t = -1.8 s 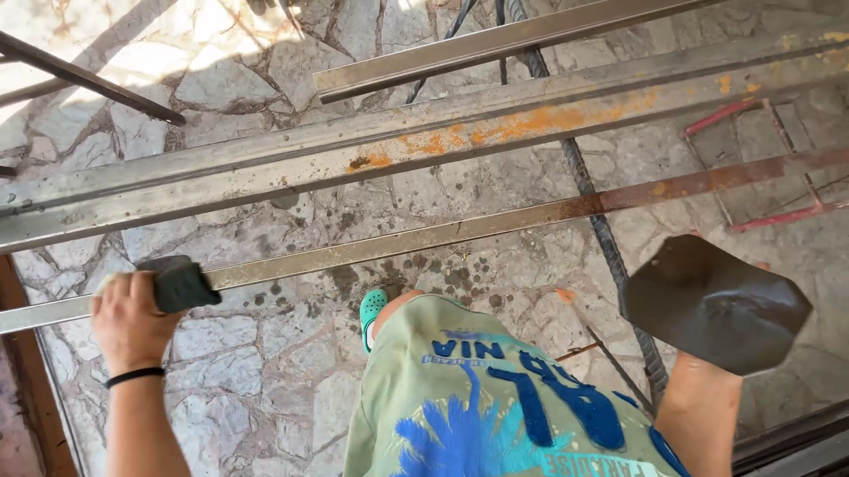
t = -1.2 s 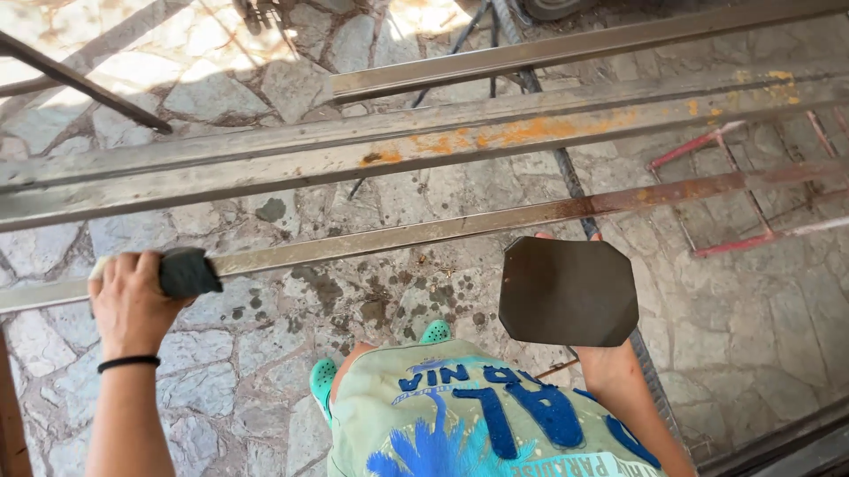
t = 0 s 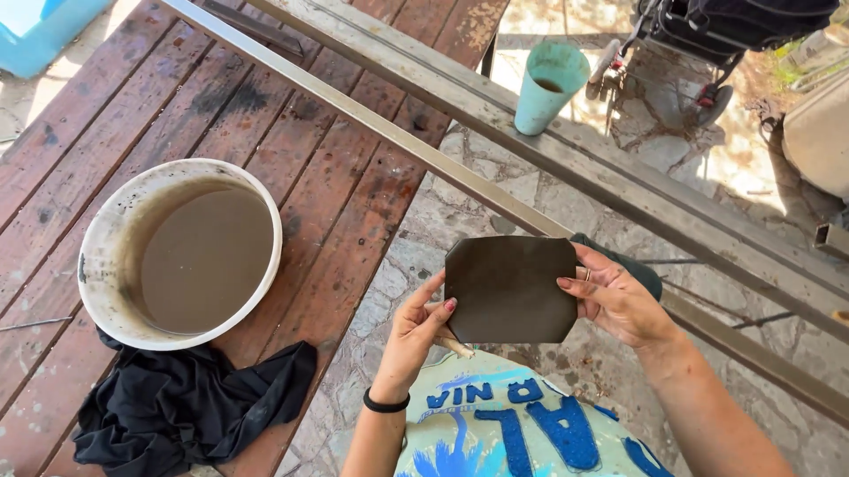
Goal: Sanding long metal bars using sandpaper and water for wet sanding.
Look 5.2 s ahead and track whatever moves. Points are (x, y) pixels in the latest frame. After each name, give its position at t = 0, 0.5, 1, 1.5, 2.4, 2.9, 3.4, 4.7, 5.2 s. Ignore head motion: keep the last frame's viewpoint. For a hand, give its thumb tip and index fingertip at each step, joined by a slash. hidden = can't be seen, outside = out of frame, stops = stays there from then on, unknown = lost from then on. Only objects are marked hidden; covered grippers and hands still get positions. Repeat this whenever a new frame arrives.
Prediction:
dark sandpaper sheet: (511, 289) (613, 19) (553, 76) (555, 83) (727, 72) outside outside outside outside
small dark green cloth: (626, 269) (626, 269) (626, 269) (626, 269) (626, 269) (614, 271) (575, 272) (537, 284) (535, 291)
left hand: (447, 306)/(449, 272) (429, 258)/(427, 239) (411, 235)/(410, 218) (388, 238)/(390, 222) (424, 195)/(435, 181) (602, 280)/(634, 246) (603, 311)/(623, 244) (556, 308)/(559, 266) unknown
right hand: (567, 283)/(552, 247) outside (549, 87)/(560, 90) (570, 94)/(568, 104) (755, 89)/(749, 54) outside (807, 399)/(848, 381) outside outside

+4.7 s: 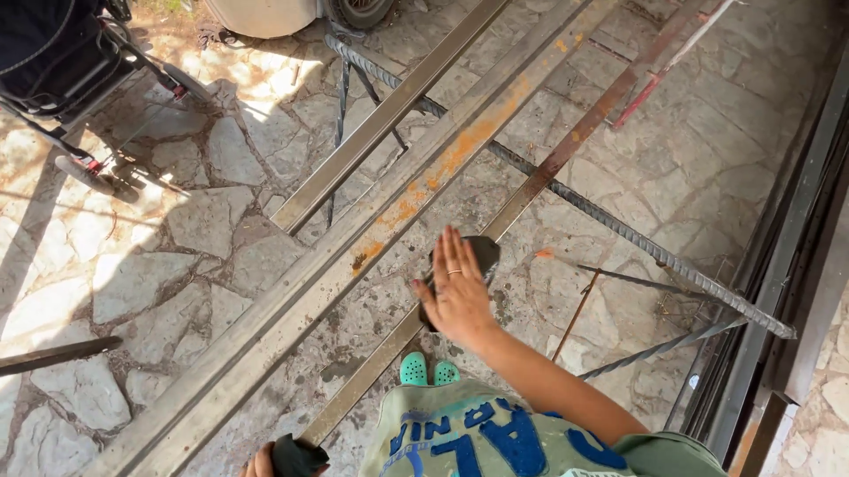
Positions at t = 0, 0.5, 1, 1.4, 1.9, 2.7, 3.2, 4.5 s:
dark sandpaper sheet: (462, 272) (510, 210) (545, 178) (461, 262) (537, 211) (532, 202) (571, 152) (510, 230)
small dark green cloth: (297, 458) (307, 455) (317, 451) (362, 379) (389, 351) (386, 348) (390, 346) (393, 345)
right hand: (411, 278)/(439, 232) (478, 210)/(502, 182) (511, 163)/(535, 142) (430, 308)/(425, 257) (502, 221)/(516, 180) (494, 197)/(514, 163) (560, 143)/(594, 122) (465, 260)/(491, 202)

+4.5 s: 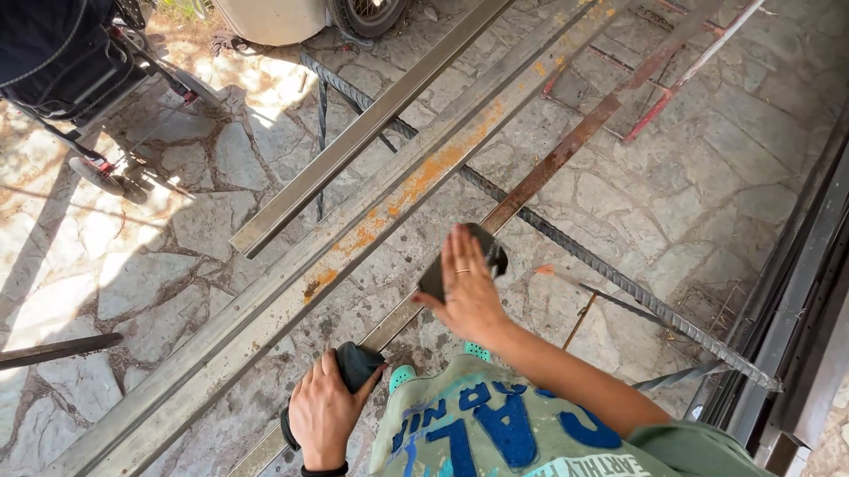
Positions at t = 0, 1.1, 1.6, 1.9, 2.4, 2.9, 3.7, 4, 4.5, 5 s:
dark sandpaper sheet: (462, 264) (509, 204) (507, 215) (468, 251) (492, 242) (473, 239) (474, 242) (494, 216) (458, 271) (505, 203)
right hand: (412, 294)/(445, 233) (473, 205)/(507, 162) (460, 253)/(475, 198) (454, 304)/(444, 245) (466, 290)/(486, 214) (428, 277)/(449, 208) (434, 288)/(442, 215) (442, 243)/(468, 178) (418, 332)/(429, 249) (462, 241)/(492, 178)

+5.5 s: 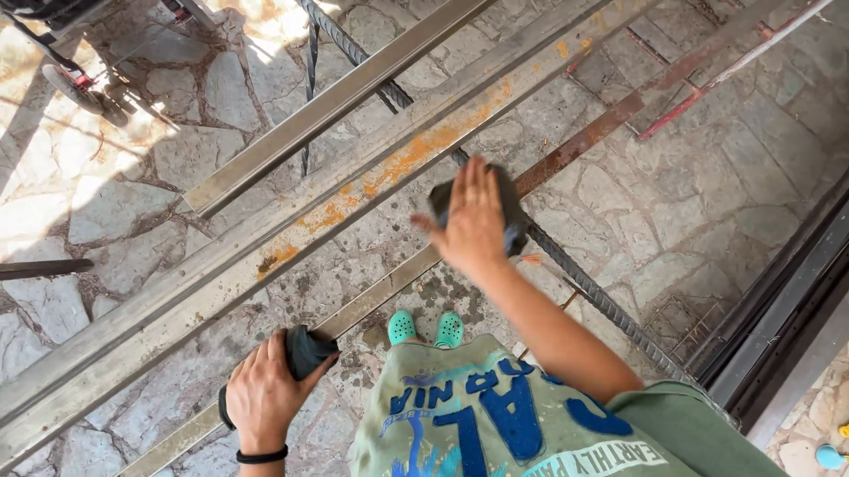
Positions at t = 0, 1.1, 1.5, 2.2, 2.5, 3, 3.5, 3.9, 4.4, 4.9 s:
dark sandpaper sheet: (478, 211) (434, 249) (414, 259) (378, 287) (378, 285) (403, 306) (481, 226) (479, 216) (466, 228) (512, 199)
right hand: (405, 220)/(461, 161) (409, 275)/(430, 204) (359, 285)/(391, 218) (330, 357)/(338, 258) (344, 381)/(342, 274) (373, 390)/(373, 290) (439, 282)/(480, 203) (427, 249)/(472, 178) (417, 257)/(455, 191) (469, 222)/(512, 165)

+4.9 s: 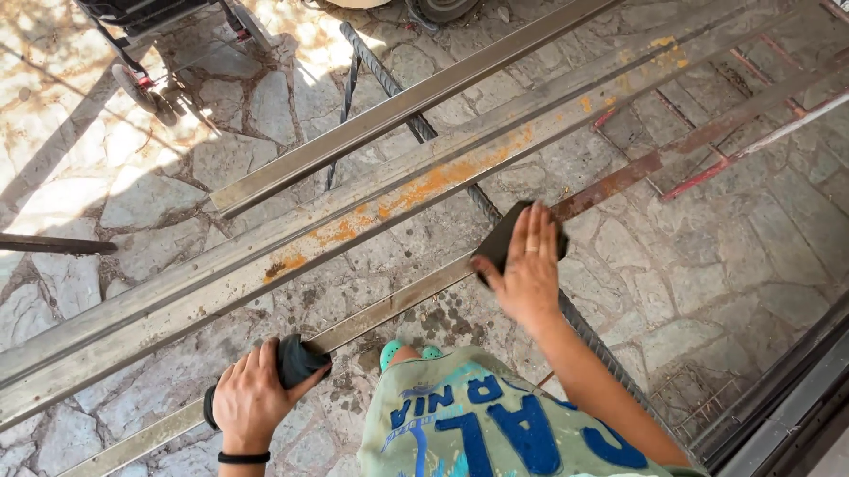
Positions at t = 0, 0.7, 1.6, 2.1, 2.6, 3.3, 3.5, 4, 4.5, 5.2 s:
dark sandpaper sheet: (520, 240) (488, 247) (513, 228) (483, 234) (428, 273) (489, 233) (495, 243) (513, 222) (438, 263) (488, 231)
left hand: (326, 369)/(275, 351) (325, 367)/(272, 339) (327, 369)/(274, 341) (330, 368)/(275, 335) (328, 368)/(275, 341) (330, 371)/(277, 337) (334, 371)/(280, 342) (334, 369)/(284, 342) (335, 367)/(283, 341) (325, 380)/(286, 333)
right hand: (475, 256)/(524, 207) (433, 266)/(487, 214) (464, 227)/(526, 200) (425, 239)/(492, 200) (360, 286)/(422, 235) (425, 209)/(496, 193) (442, 230)/(513, 211) (457, 198)/(529, 187) (366, 268)/(430, 216) (410, 247)/(469, 188)

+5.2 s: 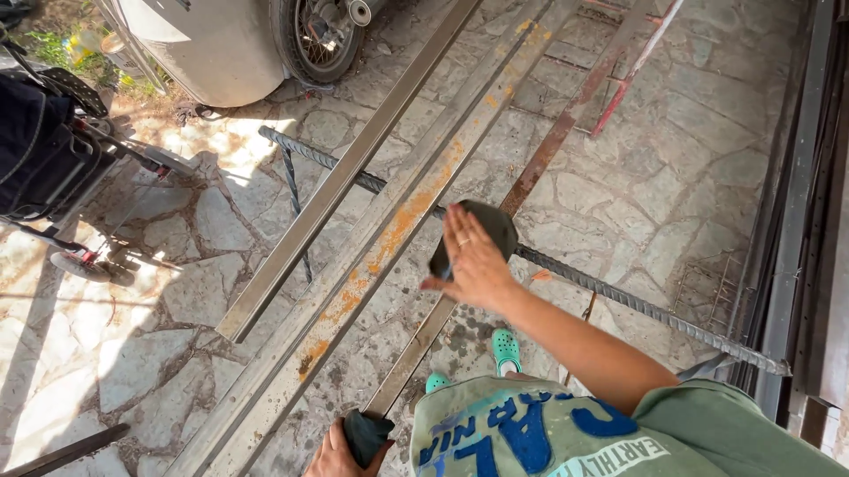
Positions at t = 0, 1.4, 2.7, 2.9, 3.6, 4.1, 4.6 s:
dark sandpaper sheet: (474, 241) (498, 229) (503, 205) (499, 253) (488, 265) (498, 270) (503, 235)
left hand: (396, 441)/(340, 417) (384, 446)/(343, 429) (383, 444)/(338, 424) (382, 446)/(338, 422) stops
right hand: (416, 286)/(441, 214) (465, 257)/(484, 201) (454, 214)/(472, 170) (467, 295)/(467, 238) (456, 333)/(446, 254) (491, 347)/(473, 266) (467, 298)/(467, 217)

